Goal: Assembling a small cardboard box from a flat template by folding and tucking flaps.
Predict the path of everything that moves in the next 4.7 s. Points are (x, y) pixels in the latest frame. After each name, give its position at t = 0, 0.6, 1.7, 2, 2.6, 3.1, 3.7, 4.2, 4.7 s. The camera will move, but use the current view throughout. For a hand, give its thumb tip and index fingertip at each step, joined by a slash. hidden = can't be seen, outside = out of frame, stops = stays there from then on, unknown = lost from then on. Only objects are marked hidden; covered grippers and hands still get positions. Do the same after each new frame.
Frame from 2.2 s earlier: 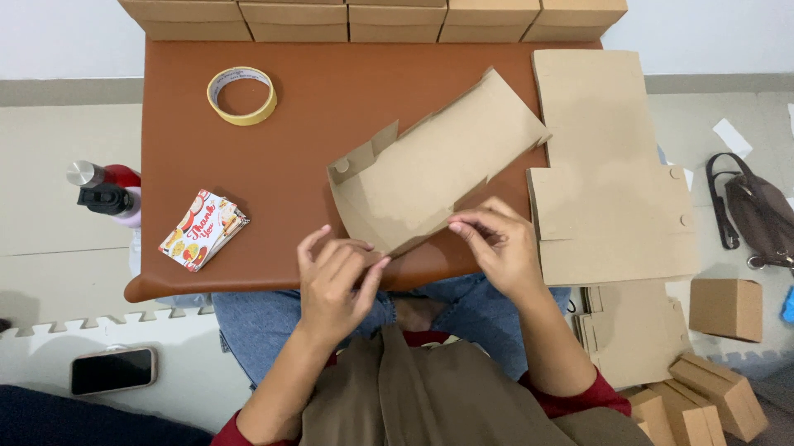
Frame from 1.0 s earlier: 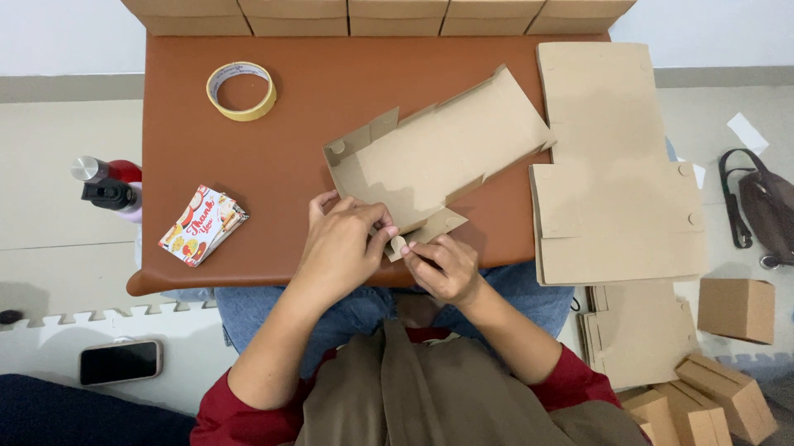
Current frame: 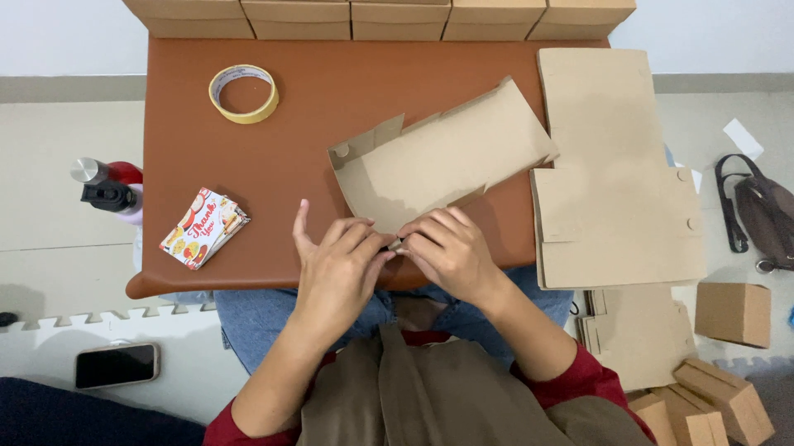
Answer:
brown cardboard box: (440, 164) (440, 157) (429, 152) (421, 152) (418, 155) (419, 154) (410, 166) (408, 169) (415, 166)
left hand: (390, 251)/(390, 242) (389, 253)/(388, 246) (371, 240)/(374, 235) (403, 228)/(399, 213) (403, 220)/(406, 226) (391, 223)/(399, 225) (406, 234)/(400, 239) (399, 230)/(396, 245) (406, 231)/(401, 238)
right hand: (397, 240)/(410, 249) (397, 238)/(382, 235) (419, 194)/(403, 210) (466, 200)/(462, 175) (435, 205)/(441, 202) (429, 205)/(435, 207) (417, 214)/(418, 211) (415, 216)/(417, 219) (413, 210)/(409, 214)

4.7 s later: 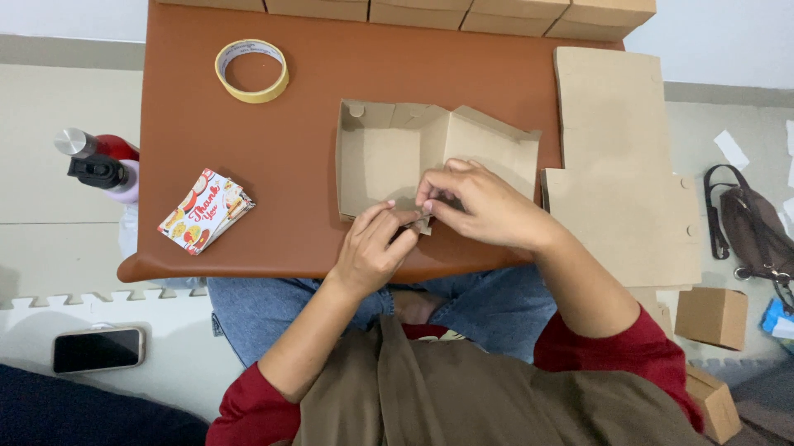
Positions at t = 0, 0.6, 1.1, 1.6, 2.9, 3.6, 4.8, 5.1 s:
brown cardboard box: (434, 159) (433, 154) (416, 151) (424, 147) (416, 163) (413, 165) (420, 160) (414, 155)
left hand: (420, 225)/(414, 232) (416, 217)/(417, 210) (412, 224)/(405, 220) (383, 249)/(412, 221) (433, 225)/(431, 223) (430, 218)/(428, 213) (426, 230)/(444, 195) (411, 233)/(451, 185)
right hand: (430, 204)/(426, 208) (422, 207)/(410, 207) (450, 206)/(445, 213) (442, 232)/(437, 194) (440, 245)/(447, 246) (437, 238)/(440, 251) (445, 225)/(448, 234) (432, 228)/(441, 235)

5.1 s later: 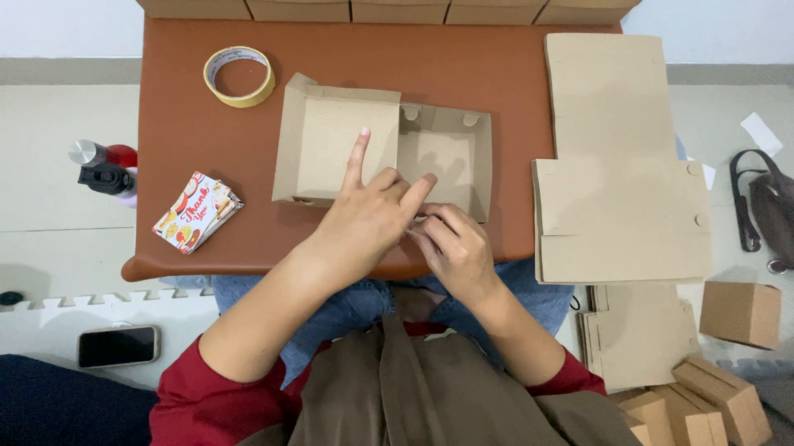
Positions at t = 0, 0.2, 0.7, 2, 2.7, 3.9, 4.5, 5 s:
brown cardboard box: (387, 151) (386, 149) (385, 152) (384, 150) (368, 152) (382, 152) stops
left hand: (389, 229)/(425, 180) (387, 228)/(423, 181) (388, 232)/(425, 181) (375, 230)/(359, 180) (291, 230)/(294, 230) (360, 234)/(356, 210) (342, 228)/(354, 221) (343, 232)/(337, 232)
right hand: (408, 223)/(416, 230) (406, 224)/(417, 223) (412, 226)/(419, 219) (431, 197)/(421, 207) (409, 208)/(412, 177) (361, 226)/(356, 233) (359, 239)/(359, 236) (353, 238)/(356, 234)

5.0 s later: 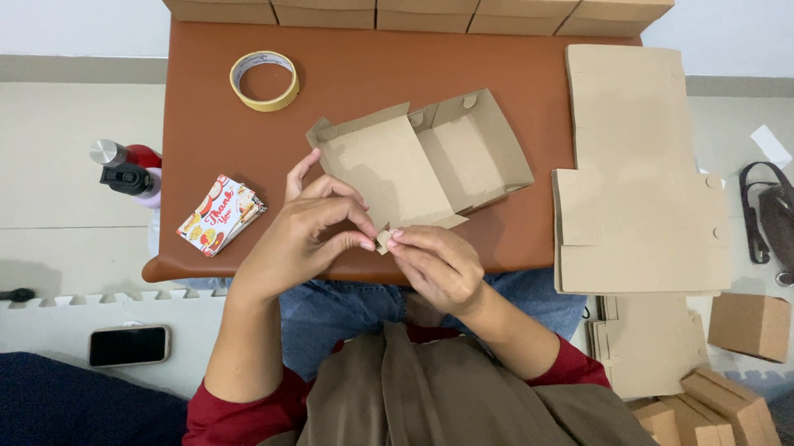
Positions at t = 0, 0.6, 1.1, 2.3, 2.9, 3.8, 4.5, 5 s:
brown cardboard box: (422, 165) (409, 161) (426, 187) (482, 171) (479, 170) (474, 167) (467, 165) (468, 154)
left hand: (377, 242)/(371, 241) (391, 256)/(397, 247) (341, 243)/(385, 239) (497, 257)/(494, 266) (496, 252)/(492, 265) (496, 253)/(486, 265) (498, 251)/(510, 245) (415, 237)/(398, 210)
right hand: (386, 247)/(390, 243) (393, 247)/(403, 252) (511, 249)/(507, 264) (516, 246)/(516, 242) (512, 248)/(515, 243) (504, 253)/(506, 251) (505, 256)/(519, 254) (561, 186)/(564, 194)

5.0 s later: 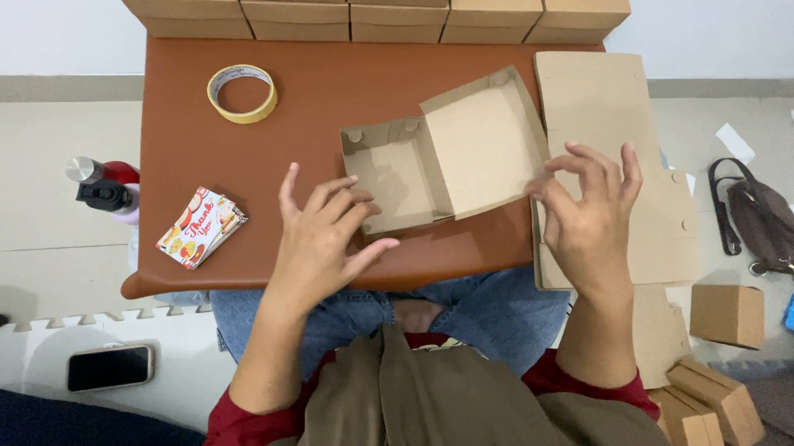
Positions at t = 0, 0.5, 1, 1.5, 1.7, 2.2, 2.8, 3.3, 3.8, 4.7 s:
brown cardboard box: (444, 159) (417, 151) (409, 139) (409, 139) (409, 139) (409, 139) (409, 139) (409, 139) (409, 139) (413, 183)
thank-you card: (195, 227) (195, 227) (195, 227) (197, 225) (191, 227) (199, 225) (408, 192) (407, 190) (399, 177) hidden
left hand: (394, 240)/(376, 214) (419, 251)/(413, 249) (272, 230)/(260, 215) (206, 254)/(166, 225) (208, 253)/(167, 224) (185, 246)/(164, 233) (380, 196)/(384, 191) (367, 195)/(381, 187) (366, 129)/(340, 113) (332, 162)/(341, 143)
right hand: (532, 185)/(535, 193) (427, 260)/(427, 241) (365, 256)/(361, 231) (209, 231)/(216, 192) (207, 229)/(206, 193) (223, 221)/(225, 200) (425, 210)/(421, 207) (414, 204)/(417, 200) (475, 131)/(483, 115) (457, 159)/(454, 138)

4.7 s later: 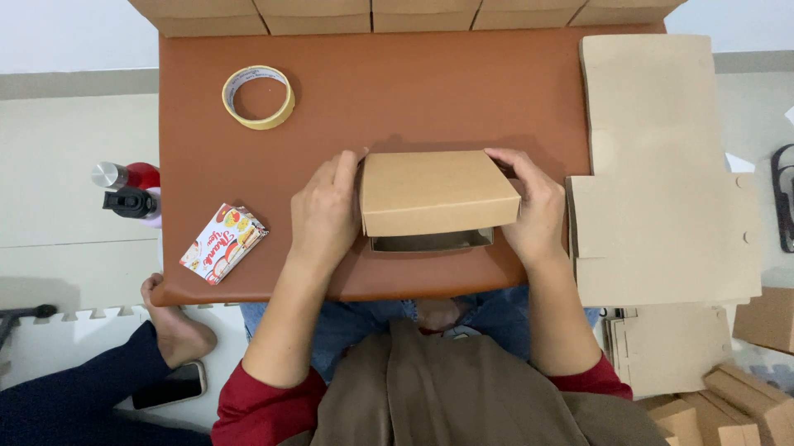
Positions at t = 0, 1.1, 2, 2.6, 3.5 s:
brown cardboard box: (437, 198) (433, 212) (425, 212) stops
left hand: (349, 177)/(359, 157) (368, 271)/(376, 232) (364, 260)/(373, 245) (381, 272)/(373, 246) (374, 259)/(373, 256)
right hand: (487, 174)/(484, 152) (504, 248)/(487, 204) (475, 257)/(462, 230) (474, 258)/(462, 232) (466, 252)/(461, 223)

